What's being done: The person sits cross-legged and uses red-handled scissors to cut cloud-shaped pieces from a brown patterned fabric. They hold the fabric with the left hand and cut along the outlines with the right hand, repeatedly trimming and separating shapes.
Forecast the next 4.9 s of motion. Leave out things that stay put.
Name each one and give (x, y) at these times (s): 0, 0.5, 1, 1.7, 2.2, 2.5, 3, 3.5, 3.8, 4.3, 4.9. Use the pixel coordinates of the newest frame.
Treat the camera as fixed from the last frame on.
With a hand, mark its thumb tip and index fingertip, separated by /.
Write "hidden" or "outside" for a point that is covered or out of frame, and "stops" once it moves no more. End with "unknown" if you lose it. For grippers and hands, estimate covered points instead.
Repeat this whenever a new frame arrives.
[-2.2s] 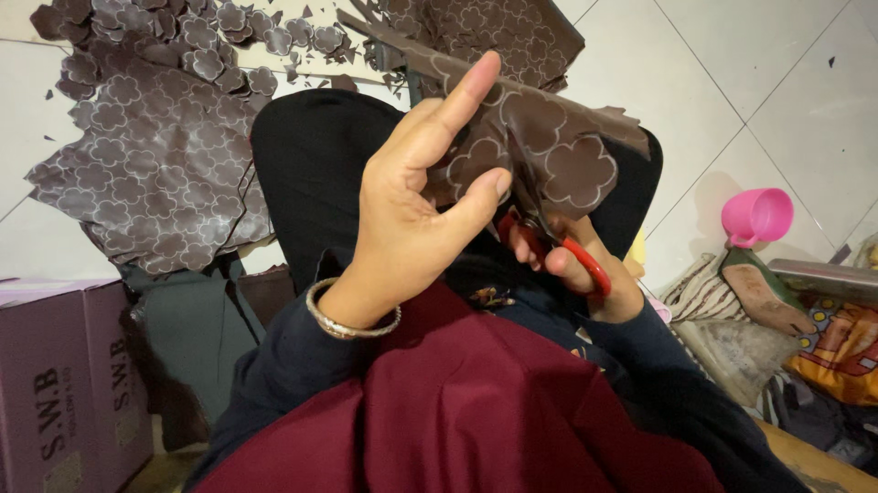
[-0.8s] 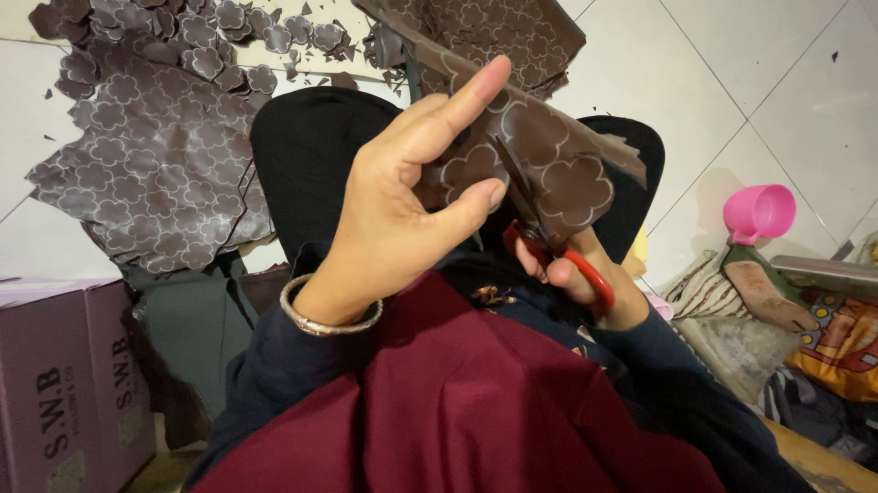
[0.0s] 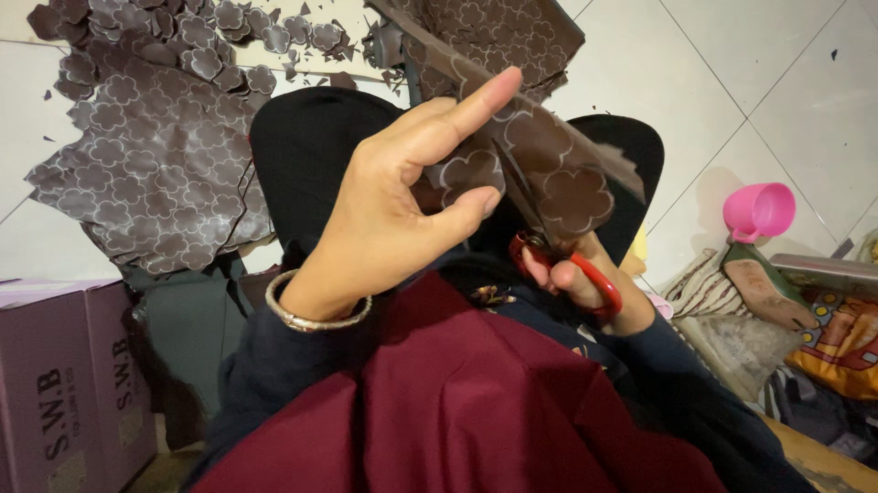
red-handled scissors: (543, 240) (545, 242) (544, 243) (540, 242) (541, 245) (543, 244) (539, 234) (524, 219) (532, 225) (537, 237) (574, 236)
brown patterned fabric strip: (532, 148) (536, 158) (540, 165) (540, 162) (544, 163) (546, 161) (549, 153) (542, 139) (541, 140) (522, 121) (499, 110)
cloud-shaped brown fabric cutout: hidden hidden hidden hidden hidden hidden hidden (480, 151) (478, 159) (453, 135) (447, 143)
left hand: (492, 201)/(511, 72) (491, 210)/(524, 101) (489, 217)/(534, 106) (498, 210)/(478, 12) (506, 216)/(489, 13) (504, 219)/(491, 20) (504, 203)/(483, 17) (505, 156)/(461, 65) (499, 174)/(461, 33) (477, 139)/(422, 4) (472, 149)/(416, 14)
right hand: (570, 278)/(544, 277) (579, 283)/(546, 277) (570, 276)/(517, 233) (568, 276)/(520, 243) (580, 278)/(518, 240) (579, 275)/(519, 242) (575, 265)/(515, 226) (540, 253)/(496, 211) (566, 261)/(513, 229) (575, 271)/(535, 267) (614, 265)/(566, 288)

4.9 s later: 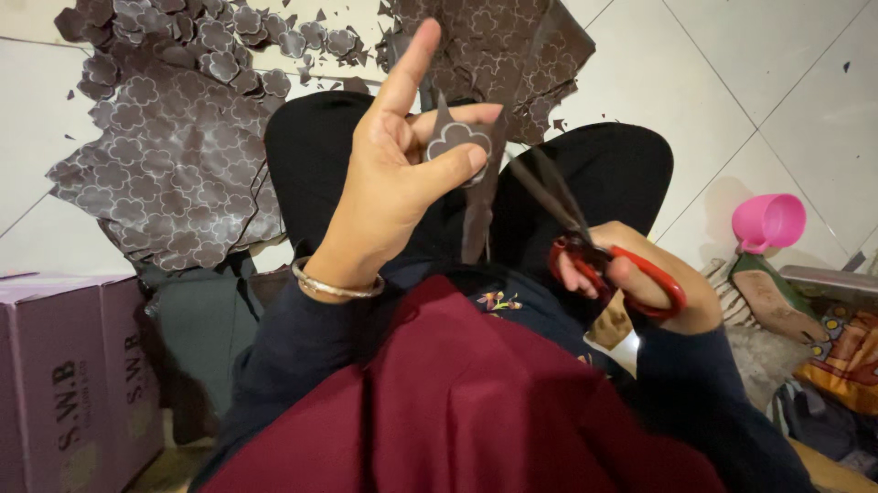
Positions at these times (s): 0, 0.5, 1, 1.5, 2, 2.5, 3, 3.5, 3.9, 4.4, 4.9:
red-handled scissors: (582, 242) (544, 245) (529, 237) (521, 233) (509, 240) (504, 241) (502, 241) (507, 233) (518, 232) (539, 223) (554, 213)
brown patterned fabric strip: (510, 116) (521, 91) (534, 122) (529, 114) (508, 125) (503, 127) (501, 130) (500, 127) (500, 121) (503, 117) (461, 117)
cloud-shaped brown fabric cutout: (458, 148) (471, 149) (476, 121) (470, 124) (459, 137) (456, 142) (456, 143) (455, 140) (455, 137) (465, 138) (496, 181)
left hand: (482, 155)/(431, 22) (487, 167)/(452, 47) (483, 134)/(494, 145) (475, 139)/(481, 162) (457, 157)/(474, 161) (454, 158)/(471, 148) (453, 159)/(471, 157) (451, 164)/(463, 179) (451, 152)/(468, 153) (465, 153)/(479, 159) (498, 184)/(492, 195)
right hand: (622, 272)/(573, 294) (591, 263)/(537, 296) (556, 268)/(513, 270) (553, 262)/(506, 279) (538, 268)/(498, 275) (532, 271)/(493, 273) (527, 279)/(496, 278) (540, 274)/(508, 281) (550, 270)/(519, 280) (571, 264)/(525, 260) (577, 271)/(538, 235)

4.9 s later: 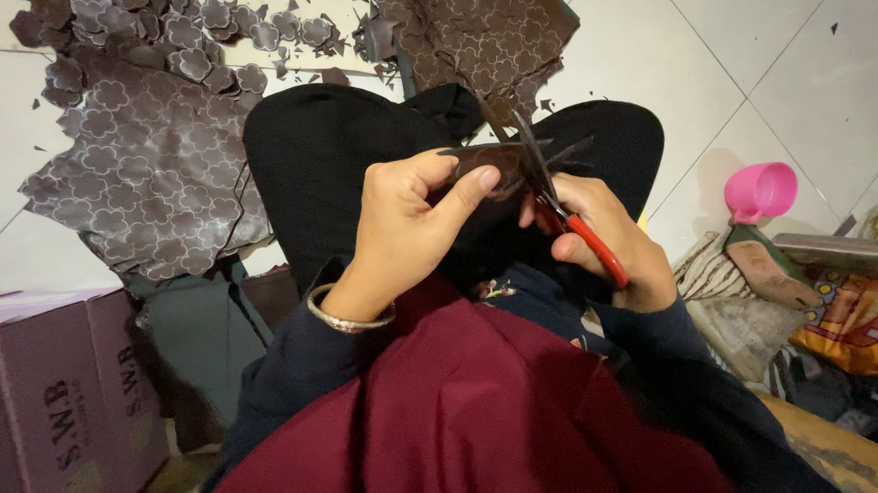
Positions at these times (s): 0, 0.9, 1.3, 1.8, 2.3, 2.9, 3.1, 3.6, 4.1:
red-handled scissors: (547, 197) (552, 207) (557, 205) (549, 158) (557, 163) (531, 206) stops
cloud-shaped brown fabric cutout: (487, 168) (486, 174) (483, 173) (504, 194) (495, 158) (476, 153) (478, 158) (477, 162) (483, 168)
left hand: (489, 172)/(483, 183) (487, 184)/(490, 189) (486, 186)/(490, 191) (506, 213)/(492, 212) (496, 166)/(488, 157) (474, 162)/(472, 141) (479, 168)/(477, 147) (477, 168)/(478, 158) (482, 173)/(480, 167)
right hand: (575, 256)/(533, 220) (594, 255)/(554, 233) (592, 251)/(572, 236) (527, 203)/(530, 189) (509, 192)/(511, 194) (550, 258)/(497, 212) (553, 258)/(499, 220) (570, 262)/(524, 242) (577, 261)/(509, 231)

